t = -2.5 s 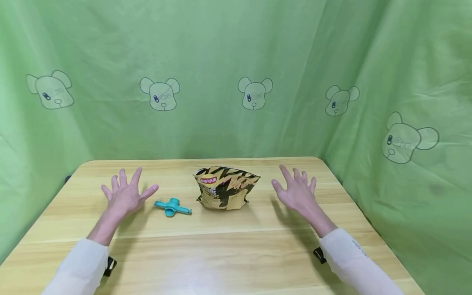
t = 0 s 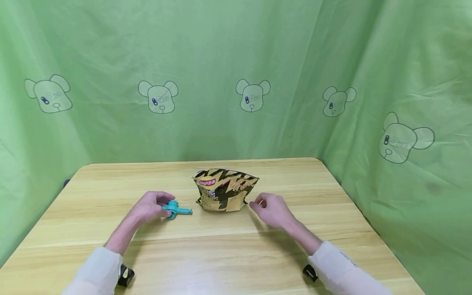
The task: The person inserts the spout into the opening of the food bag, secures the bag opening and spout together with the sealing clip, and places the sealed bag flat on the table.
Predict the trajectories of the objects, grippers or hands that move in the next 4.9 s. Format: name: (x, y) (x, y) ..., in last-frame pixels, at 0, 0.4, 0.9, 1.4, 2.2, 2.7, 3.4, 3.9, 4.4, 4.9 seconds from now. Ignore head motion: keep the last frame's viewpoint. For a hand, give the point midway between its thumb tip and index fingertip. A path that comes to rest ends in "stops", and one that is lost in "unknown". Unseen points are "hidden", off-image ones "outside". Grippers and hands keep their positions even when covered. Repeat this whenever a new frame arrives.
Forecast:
teal capped pour spout: (173, 209) (174, 210) (186, 214) (199, 214) (208, 214) (209, 218) (213, 220) (213, 220) (212, 216) (212, 214)
teal hinged sealing clip: (176, 210) (177, 211) (189, 214) (201, 214) (210, 213) (208, 218) (211, 218) stops
left hand: (186, 206) (188, 208) (199, 210) (212, 211) (224, 209) (226, 212) (226, 210) (225, 212) (227, 213) (229, 212)
right hand: (263, 205) (254, 208) (247, 211) (237, 214) (235, 213) (235, 210) (239, 206) stops

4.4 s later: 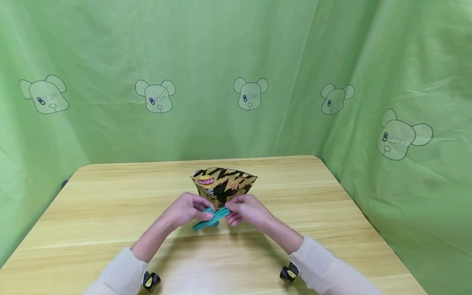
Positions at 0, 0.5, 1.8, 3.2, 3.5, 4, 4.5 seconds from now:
teal capped pour spout: (211, 216) (210, 213) (209, 213) (203, 213) (203, 212) (202, 207) (200, 205)
teal hinged sealing clip: (211, 220) (211, 219) (214, 222) (216, 232) stops
left hand: (226, 213) (228, 211) (226, 209) (220, 207) (219, 206) (215, 202) (214, 199)
right hand: (237, 207) (237, 206) (236, 208) (243, 218) (244, 220) (243, 209) (236, 190)

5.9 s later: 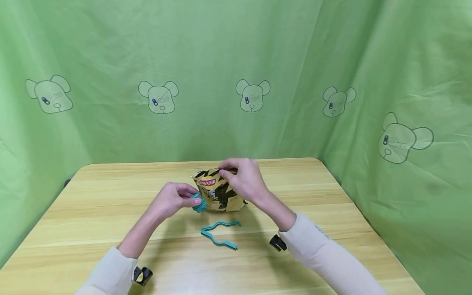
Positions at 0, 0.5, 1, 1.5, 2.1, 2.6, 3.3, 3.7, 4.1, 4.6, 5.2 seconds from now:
teal capped pour spout: (199, 203) (190, 191) (191, 168) (197, 169) stops
left hand: (213, 197) (204, 184) (206, 161) (211, 163) (211, 166) (213, 167) (214, 170) (214, 170) (213, 171) (210, 172) (206, 191)

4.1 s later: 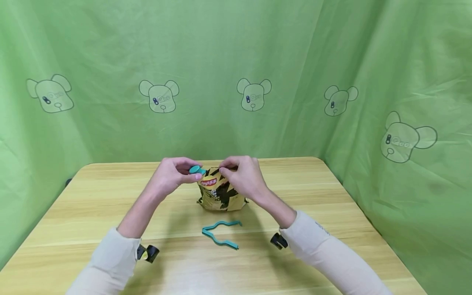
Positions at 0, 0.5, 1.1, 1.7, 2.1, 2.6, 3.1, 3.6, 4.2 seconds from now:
teal hinged sealing clip: (219, 233) (219, 233) (219, 233) (219, 233) (219, 232) (221, 232) (221, 233) (213, 227) (190, 207)
left hand: (214, 171) (211, 172) (206, 191) (220, 228) (226, 233) (225, 236) (223, 235) (216, 227) (194, 207)

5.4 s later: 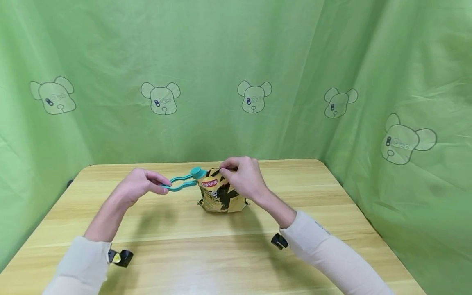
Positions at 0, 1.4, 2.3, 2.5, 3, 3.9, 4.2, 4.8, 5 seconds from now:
teal hinged sealing clip: (181, 183) (200, 178) (204, 174) stops
left hand: (183, 188) (203, 184) (207, 177) (207, 177) (208, 177) (208, 177) (210, 177) (221, 178) (220, 178)

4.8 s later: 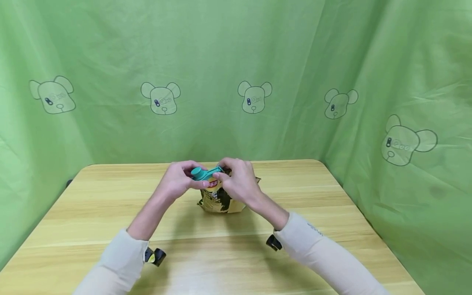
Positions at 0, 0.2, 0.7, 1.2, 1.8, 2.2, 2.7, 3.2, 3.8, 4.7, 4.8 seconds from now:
left hand: (220, 178) (220, 178) (219, 178) (220, 178) (219, 177) (220, 177) (220, 178) (219, 177) (213, 186) (216, 190) (216, 191)
right hand: (226, 172) (225, 172) (226, 172) (226, 173) (226, 174) (226, 172) (227, 172) (246, 174) (260, 184) (259, 190) (259, 190)

